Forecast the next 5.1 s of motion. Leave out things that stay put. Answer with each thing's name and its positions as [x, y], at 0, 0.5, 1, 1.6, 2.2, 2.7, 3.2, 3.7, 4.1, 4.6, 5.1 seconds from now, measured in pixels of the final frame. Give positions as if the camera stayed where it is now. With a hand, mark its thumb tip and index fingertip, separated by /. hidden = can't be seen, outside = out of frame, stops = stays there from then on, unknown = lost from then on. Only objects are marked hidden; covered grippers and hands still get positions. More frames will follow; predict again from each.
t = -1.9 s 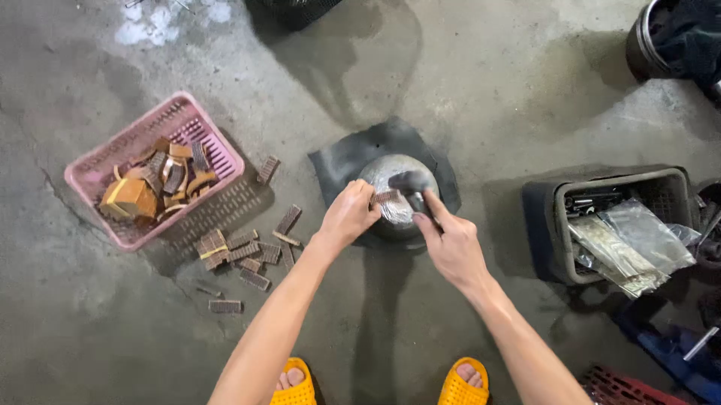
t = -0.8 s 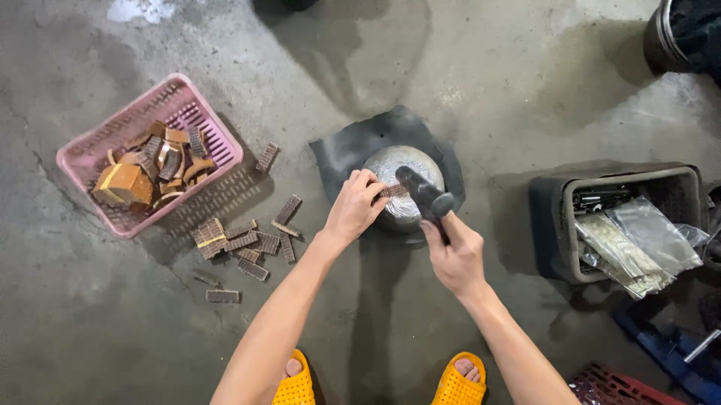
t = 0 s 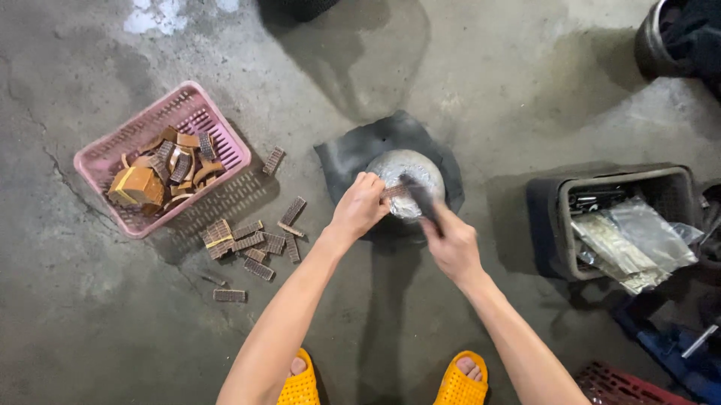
ball-peen hammer: [422, 202] [424, 192] [438, 202] [444, 202] [432, 206] [430, 197] [424, 201] [420, 201] [438, 199] [419, 203] [422, 199]
brown ridged friction pad: [393, 191] [389, 191] [364, 186] hidden hidden hidden hidden hidden hidden hidden hidden
brown ridged friction pad: [273, 161] [273, 161] [273, 161] [273, 161] [362, 176] [397, 192] [392, 193] [394, 195] [398, 193] [395, 194] [389, 190]
left hand: [384, 200]/[378, 195] [384, 203]/[374, 196] [353, 189]/[355, 185] [210, 161]/[190, 156] [351, 185]/[357, 173] [390, 201]/[387, 192] [386, 200]/[382, 196] [387, 206]/[378, 199] [384, 198]/[390, 194] [389, 201]/[385, 196] [385, 199]/[379, 193]
right hand: [422, 219]/[429, 197] [425, 212]/[428, 187] [441, 215]/[441, 200] [446, 215]/[448, 200] [430, 224]/[437, 205] [428, 215]/[438, 187] [422, 220]/[431, 195] [421, 221]/[424, 192] [442, 217]/[445, 196] [419, 218]/[421, 189] [422, 219]/[428, 193]

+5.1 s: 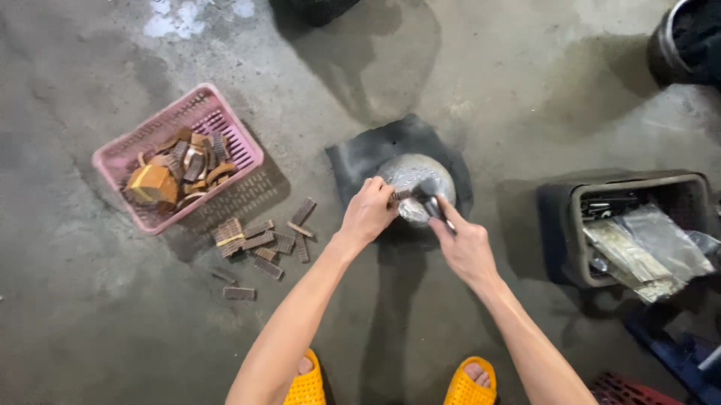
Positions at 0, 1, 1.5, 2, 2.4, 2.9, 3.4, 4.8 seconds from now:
ball-peen hammer: [431, 205] [445, 211] [442, 209] [431, 199] [434, 197] [448, 199] [442, 203] [435, 212]
brown ridged friction pad: [303, 210] [397, 189] [407, 200] [401, 198] [405, 199] [415, 198] [406, 196] hidden
left hand: [395, 204]/[389, 198] [390, 195]/[398, 189] [401, 210]/[397, 199] [398, 209]/[394, 198] [396, 207]/[391, 199] [403, 211]/[418, 201] [403, 205]/[399, 198] [250, 200]/[253, 194]
right hand: [431, 225]/[438, 199] [446, 225]/[446, 208] [441, 230]/[447, 204] [430, 219]/[436, 188] [436, 218]/[440, 189] [448, 219]/[455, 194] [442, 222]/[449, 192] [434, 229]/[443, 206]

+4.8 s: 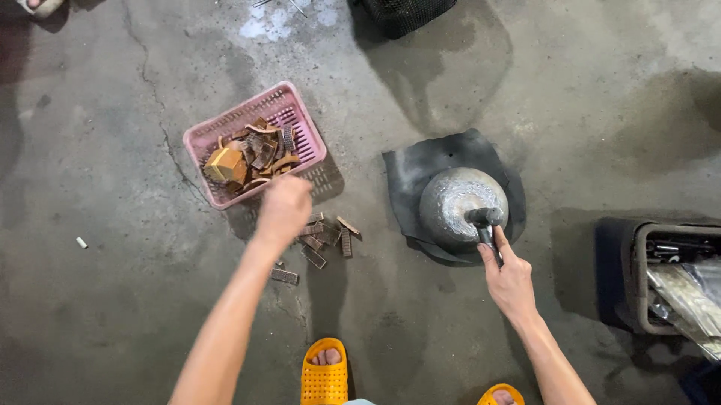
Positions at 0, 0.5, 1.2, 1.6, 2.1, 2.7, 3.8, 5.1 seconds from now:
ball-peen hammer: [484, 231] [508, 232] [481, 225] [483, 222] [495, 217] [494, 223] [489, 230] [497, 225]
brown ridged friction pad: [348, 226] [450, 203] [458, 211] [455, 214] [461, 217] [458, 214] hidden hidden
brown ridged friction pad: [311, 230] [311, 230] [311, 230] [311, 230] [311, 230] [311, 230] [311, 230] [459, 209]
left hand: [307, 193]/[311, 187] [440, 214]/[443, 210] [448, 220]/[446, 213] [441, 219]/[438, 216] [456, 232]/[448, 221] [449, 221]/[443, 216] [295, 167]/[270, 143] [453, 218]/[452, 208]
right hand: [482, 247]/[493, 226] [507, 246]/[511, 228] [479, 243]/[488, 218] [482, 244]/[487, 218] [492, 237]/[501, 213] [490, 242]/[502, 216] [491, 248]/[493, 230] [490, 242]/[504, 219]

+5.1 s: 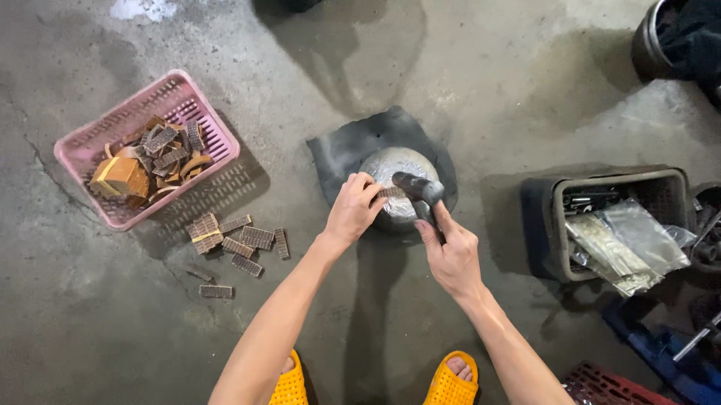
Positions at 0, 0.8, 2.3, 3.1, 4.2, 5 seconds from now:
brown ridged friction pad: [235, 224] [235, 224] [235, 224] [235, 224] [391, 193] [388, 196]
left hand: [385, 201]/[382, 191] [382, 203]/[375, 198] [251, 164]/[248, 158] [230, 230]/[231, 212] [386, 201]/[384, 193] [382, 206]/[376, 200]

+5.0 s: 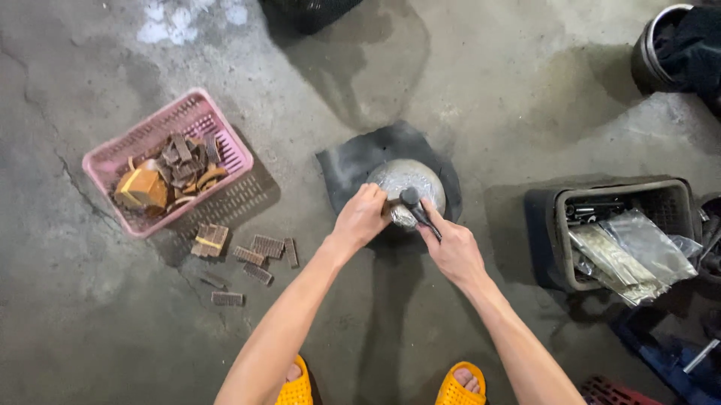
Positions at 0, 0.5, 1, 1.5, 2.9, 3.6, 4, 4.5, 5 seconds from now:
ball-peen hammer: [418, 210] [433, 206] [419, 209] [427, 214] [432, 210] [418, 208] [422, 205] [440, 208] [418, 208]
brown ridged friction pad: [268, 244] [268, 244] [268, 244] [268, 244] [400, 198] [393, 198] [396, 199] [403, 203] [396, 200]
left hand: [388, 212]/[381, 207] [391, 212]/[398, 200] [389, 208]/[385, 198] [245, 165]/[240, 163] [394, 204]/[397, 193] [390, 207]/[388, 197] [393, 210]/[382, 202] [393, 198]/[395, 196] [393, 209]/[389, 198]
right hand: [421, 230]/[422, 200] [433, 227]/[438, 203] [418, 227]/[422, 198] [427, 233]/[434, 209] [432, 229]/[437, 207] [420, 224]/[424, 196] [424, 224]/[426, 197] [440, 224]/[444, 202] [420, 224]/[423, 199]

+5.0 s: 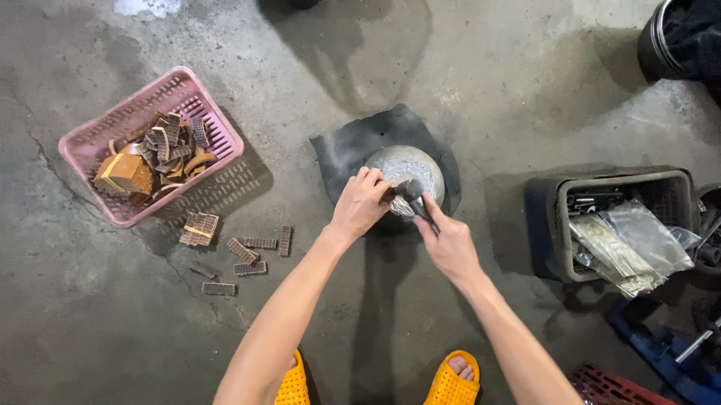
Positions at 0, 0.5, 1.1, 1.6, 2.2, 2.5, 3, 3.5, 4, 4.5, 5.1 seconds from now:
ball-peen hammer: [417, 202] [424, 198] [420, 203] [427, 207] [427, 198] [424, 193] [428, 196] [437, 194] [435, 198] [421, 203] [421, 201]
brown ridged friction pad: [260, 243] [260, 243] [260, 243] [344, 188] [392, 188] [390, 190] [394, 193] [402, 187] [396, 191] [397, 188] [387, 188]
left hand: [390, 202]/[387, 191] [386, 200]/[378, 192] [231, 208]/[220, 202] [338, 201]/[338, 190] [388, 197]/[382, 192] [388, 198]/[382, 192] [384, 198]/[377, 196] [382, 202]/[408, 190] [392, 198]/[392, 190] [391, 196]/[385, 190] [385, 195]/[377, 189]
right hand: [419, 219]/[422, 193] [425, 216]/[429, 191] [420, 222]/[429, 200] [429, 223]/[431, 204] [425, 217]/[436, 190] [424, 214]/[429, 188] [429, 214]/[437, 188] [438, 211]/[443, 188] [435, 216]/[438, 194] [419, 218]/[425, 192] [422, 221]/[429, 194]

